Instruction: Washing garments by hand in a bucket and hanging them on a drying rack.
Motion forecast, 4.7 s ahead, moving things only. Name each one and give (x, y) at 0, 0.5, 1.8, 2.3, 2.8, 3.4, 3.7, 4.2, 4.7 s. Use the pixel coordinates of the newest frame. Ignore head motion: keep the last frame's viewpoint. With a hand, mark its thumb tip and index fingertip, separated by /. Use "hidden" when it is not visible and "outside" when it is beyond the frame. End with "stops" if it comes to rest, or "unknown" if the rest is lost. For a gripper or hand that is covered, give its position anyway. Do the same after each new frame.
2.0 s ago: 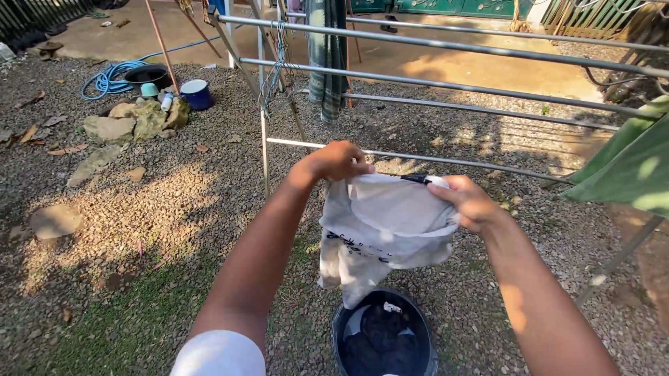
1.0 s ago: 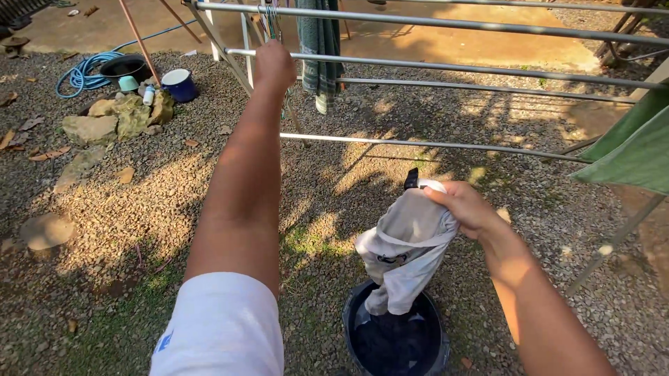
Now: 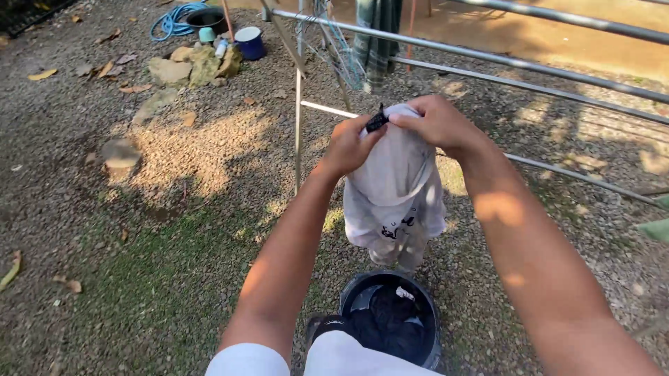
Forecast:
white printed T-shirt: (394, 193) (342, 211) (350, 229) (416, 251) (489, 283) (450, 283) (460, 270) (525, 288) (528, 261)
thin wire hanger: hidden (361, 101) (520, 173) (618, 216) (568, 175) (579, 176) (476, 189) (425, 219) (525, 234)
left hand: (386, 141)/(381, 131) (360, 134)/(359, 113) (378, 164)/(384, 158) (475, 161)/(466, 175) (508, 200)/(499, 217) (520, 196)/(518, 211) (436, 218)/(457, 224) (364, 247)/(389, 243) (491, 260)/(488, 256)
right hand: (393, 123)/(390, 132) (370, 88)/(372, 94) (546, 146)/(537, 155) outside/(663, 220) (662, 179)/outside (504, 256)/(502, 247) (530, 242)/(517, 234) (562, 239)/(532, 218) (600, 245)/(577, 215)

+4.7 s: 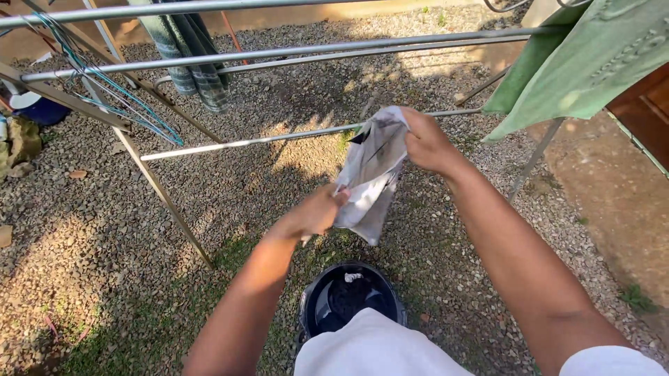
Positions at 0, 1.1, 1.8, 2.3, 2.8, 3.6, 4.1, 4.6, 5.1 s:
white printed T-shirt: (371, 178) (377, 192) (348, 202) (378, 193) (359, 175) (331, 167) (284, 170) (318, 153) (287, 179)
thin wire hanger: (361, 157) (410, 121) (406, 119) (417, 89) (385, 78) (298, 54) (281, 74) (304, 107) hidden
left hand: (346, 192)/(346, 190) (314, 141)/(310, 148) (361, 122)/(340, 117) (322, 138)/(306, 138) (310, 89)/(298, 78) (255, 94)/(260, 72) (245, 93)/(252, 82) (277, 172)/(278, 139) outside
right hand: (406, 139)/(383, 123) (416, 91)/(455, 73) (391, 103)/(422, 91) (412, 56)/(451, 30) (392, 46)/(394, 31) (320, 61)/(321, 34) (302, 67)/(303, 70) (328, 149)/(331, 119) outside/(414, 372)

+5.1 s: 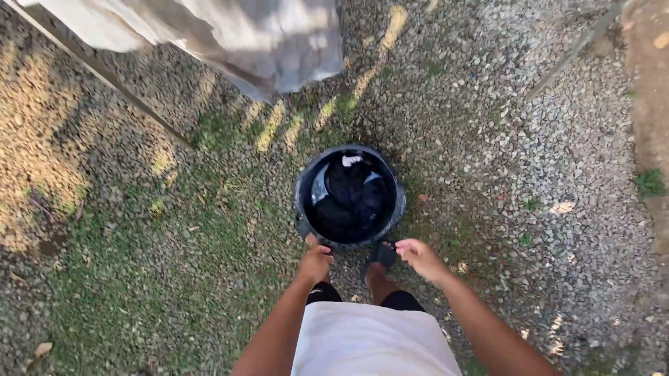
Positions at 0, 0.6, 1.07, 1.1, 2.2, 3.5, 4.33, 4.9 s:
black boxer shorts: (361, 204) (361, 204) (354, 188) (354, 188) (366, 178) (339, 180) (347, 164) (338, 145)
left hand: (334, 256)/(332, 250) (342, 233)/(341, 226) (335, 203)/(334, 190) (334, 204)/(333, 189) (360, 182)/(363, 169) (321, 183)/(320, 183) (339, 181)/(332, 165) (290, 159)/(297, 144)
right hand: (402, 251)/(395, 244) (383, 256)/(380, 254) (363, 192)/(363, 175) (363, 193)/(364, 177) (365, 183)/(365, 169) (354, 177)/(361, 172) (361, 166)/(366, 159) (381, 123)/(378, 113)

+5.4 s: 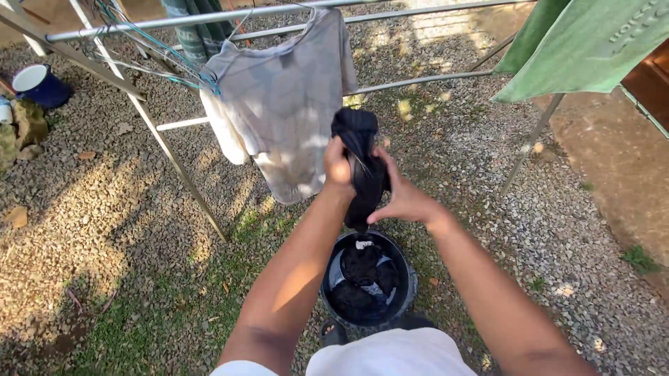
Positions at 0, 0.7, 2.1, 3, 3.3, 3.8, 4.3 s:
black boxer shorts: (362, 162) (393, 190) (391, 174) (403, 170) (393, 189) (384, 189) (383, 182)
left hand: (354, 138)/(362, 129) (397, 201)/(373, 155) (375, 173)/(370, 156) (389, 181)/(387, 166) (394, 205)/(393, 204) (387, 199)/(390, 198) (385, 187)/(392, 191)
right hand: (370, 214)/(382, 144) (377, 169)/(358, 139) (384, 175)/(376, 169) (412, 184)/(412, 156) (407, 178)/(402, 154) (394, 188)/(393, 167) (391, 175)/(392, 161)

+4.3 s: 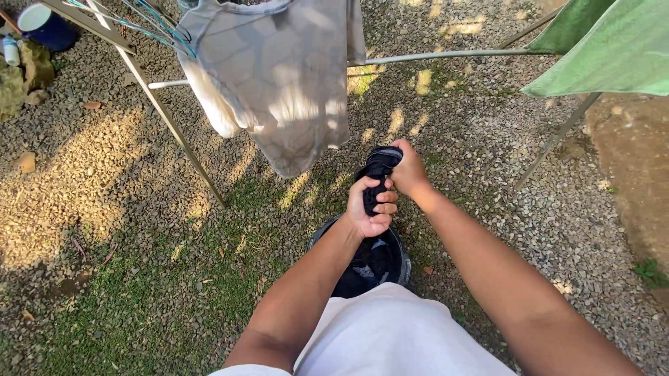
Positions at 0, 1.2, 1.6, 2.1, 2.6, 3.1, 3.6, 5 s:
black boxer shorts: (377, 172) (379, 172) (391, 201) (357, 176) (366, 185) (327, 175) (283, 187) (299, 116)
left hand: (376, 181)/(383, 186) (377, 190)/(361, 144) (358, 213)/(351, 202) (296, 173)/(278, 162) (277, 153)/(266, 140) (271, 102)/(263, 82) (259, 144)/(265, 151) (133, 38)/(123, 37)
right hand: (388, 164)/(391, 149) (380, 187)/(371, 149) (419, 168)/(423, 152) (459, 158)/(451, 157) (436, 144)/(439, 132) (336, 130)/(334, 116) (261, 120)/(263, 114) (431, 75)/(449, 78)

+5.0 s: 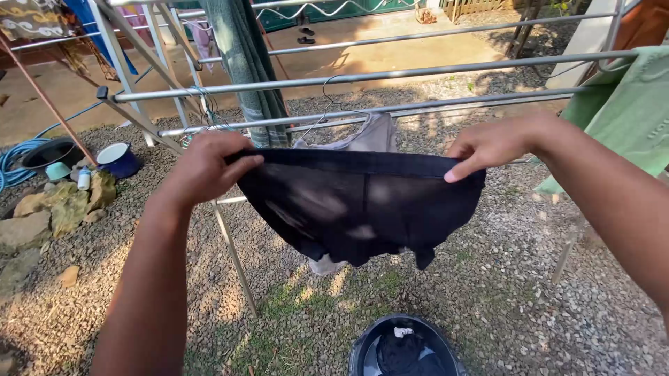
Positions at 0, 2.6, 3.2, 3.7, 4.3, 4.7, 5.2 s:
black boxer shorts: (361, 204) (203, 48) (230, 32) (239, 47) hidden hidden hidden
left hand: (260, 162)/(251, 162) (77, 33)/(57, 13) (119, 11)/outside (54, 21)/(44, 17) (369, 253)/(361, 238) outside outside
right hand: (447, 173)/(458, 174) (305, 16)/outside (326, 1)/outside (363, 6)/(365, 11) (420, 247)/(417, 235) outside outside

